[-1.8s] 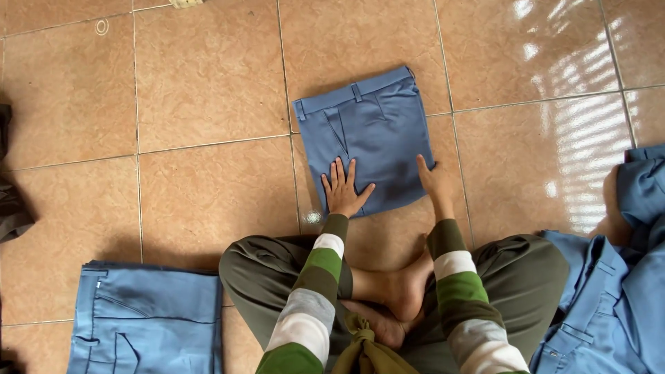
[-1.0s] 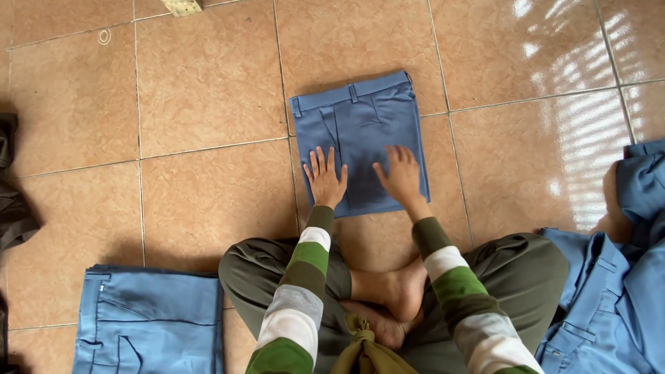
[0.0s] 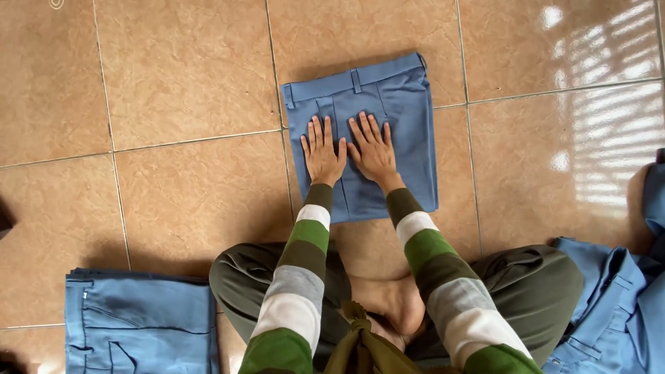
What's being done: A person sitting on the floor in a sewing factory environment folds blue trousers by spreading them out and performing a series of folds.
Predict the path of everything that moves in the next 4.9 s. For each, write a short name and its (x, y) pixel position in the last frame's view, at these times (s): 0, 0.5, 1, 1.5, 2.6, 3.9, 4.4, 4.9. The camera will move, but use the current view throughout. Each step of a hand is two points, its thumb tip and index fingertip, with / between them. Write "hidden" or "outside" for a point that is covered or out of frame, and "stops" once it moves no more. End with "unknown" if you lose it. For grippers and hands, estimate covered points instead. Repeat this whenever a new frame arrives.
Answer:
blue trousers: (362, 140) (362, 140) (377, 165) (365, 164) (140, 346) (145, 356) stops
left hand: (342, 139)/(326, 117) (310, 157)/(289, 142) (341, 151)/(327, 155) (326, 146)/(320, 149) outside/(150, 372) (179, 353)/outside stops
right hand: (349, 144)/(351, 119) (437, 141)/(463, 128) (412, 152)/(423, 151) (409, 145)/(427, 138) (160, 297)/(168, 280) (161, 290)/(154, 265) (159, 347)/(140, 330) (166, 273)/(168, 248)

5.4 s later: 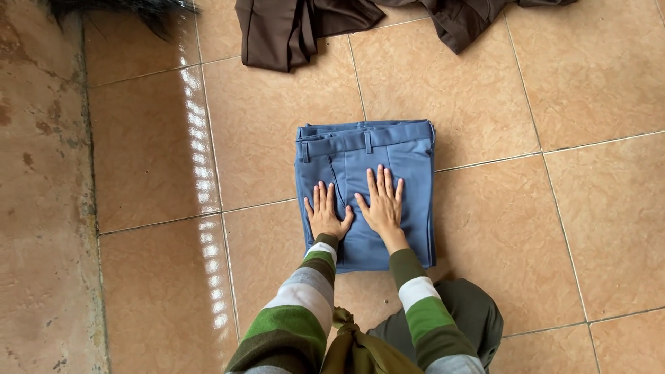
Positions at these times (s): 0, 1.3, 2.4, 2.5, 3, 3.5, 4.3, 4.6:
left hand: (350, 209)/(332, 182) (353, 209)/(334, 183) (354, 207)/(336, 181) (354, 206)/(338, 179) (432, 200)/(416, 167) (622, 324)/(640, 283) outside outside
right hand: (357, 194)/(369, 170) (388, 199)/(403, 178) (426, 202)/(446, 188) (427, 205)/(446, 188) (483, 229)/(516, 205) (629, 364)/outside outside outside

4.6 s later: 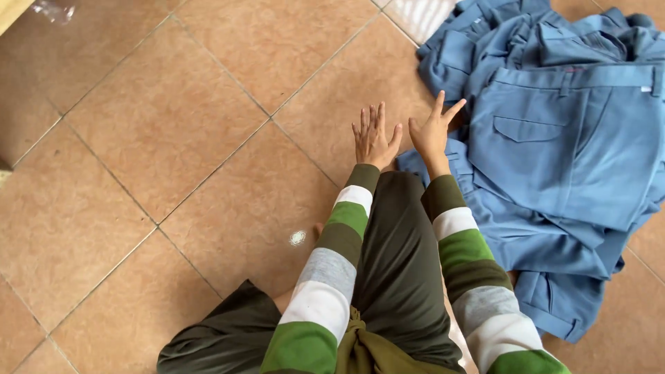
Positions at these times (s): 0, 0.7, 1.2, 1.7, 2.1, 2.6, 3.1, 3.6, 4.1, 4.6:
blue trousers: (566, 151) (491, 117) (454, 130) (400, 90) (306, 107) (232, 175) (200, 188) (195, 179) (187, 179) (181, 190)
left hand: (400, 128)/(382, 102) (451, 139)/(434, 80) (371, 107)/(370, 92) (284, 111)/(275, 94) (224, 157)/(214, 152) (178, 240)/(168, 242) (226, 228)/(209, 208) (223, 202)/(224, 194) (190, 186)/(192, 191) (207, 208)/(189, 212)
right hand: (413, 121)/(443, 91) (403, 122)/(411, 123) (344, 145)/(351, 127) (419, 84)/(404, 99) (296, 103)/(311, 107) (243, 185)/(265, 187) (233, 178)/(251, 166) (229, 177)/(230, 164) (229, 186)/(239, 166) (214, 204)/(228, 212)

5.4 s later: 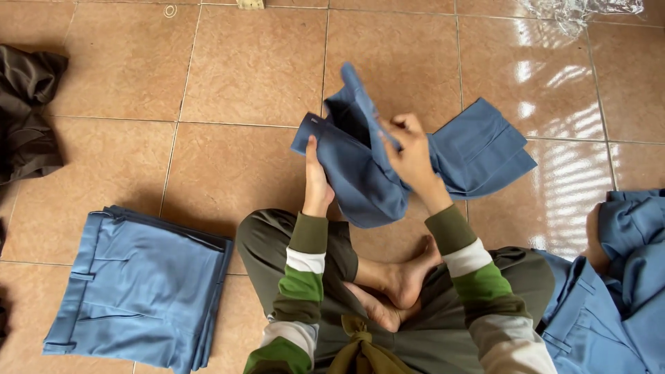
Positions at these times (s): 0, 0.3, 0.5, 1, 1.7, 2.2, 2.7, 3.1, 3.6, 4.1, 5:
blue trousers: (400, 161) (403, 165) (393, 163) (385, 160) (437, 82) (404, 151) (389, 146) (351, 143) (338, 141) stops
left hand: (312, 124)/(325, 134) (347, 132)/(329, 128) (321, 130)/(306, 127) (318, 122)/(309, 112) (309, 114)/(311, 87) (341, 169)/(314, 158) (373, 192)/(358, 170) (305, 178)/(286, 162) (366, 191)/(354, 168) (341, 187)/(326, 175) (361, 173)/(350, 154)
right hand: (381, 133)/(376, 119) (350, 177)/(340, 159) (353, 177)/(359, 144) (366, 193)/(387, 182) (496, 103)/(538, 86) (400, 205)/(403, 183) (408, 197)/(407, 190) (418, 199)/(427, 175) (416, 201)/(434, 168) (424, 199)/(438, 186) (452, 166)/(465, 164)

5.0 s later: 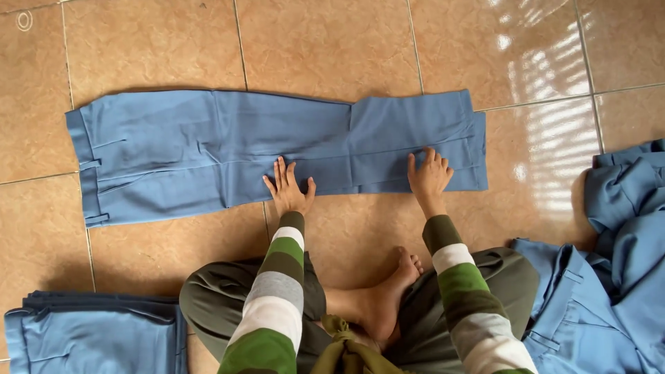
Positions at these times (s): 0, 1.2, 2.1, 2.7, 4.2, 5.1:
blue trousers: (281, 148) (271, 151) (274, 151) (274, 151) (278, 155) (259, 154)
right hand: (409, 156)/(424, 151) (444, 144)/(467, 139) (383, 152)/(397, 130) (433, 150)/(453, 132) (471, 161)/(482, 154) (391, 151)/(403, 135)

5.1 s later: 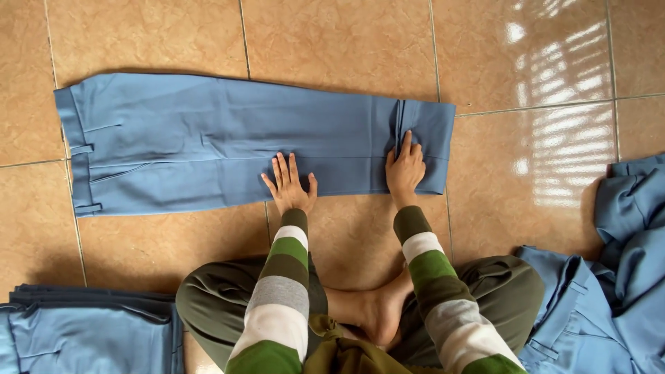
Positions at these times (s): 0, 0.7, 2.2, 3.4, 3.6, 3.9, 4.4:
blue trousers: (255, 142) (302, 140) (275, 138) stops
right hand: (395, 148)/(409, 132) (449, 143)/(460, 128) (375, 145)/(389, 122) (289, 165)/(289, 139) (315, 150)/(317, 124) (375, 124)/(385, 103) (403, 123)/(424, 105)

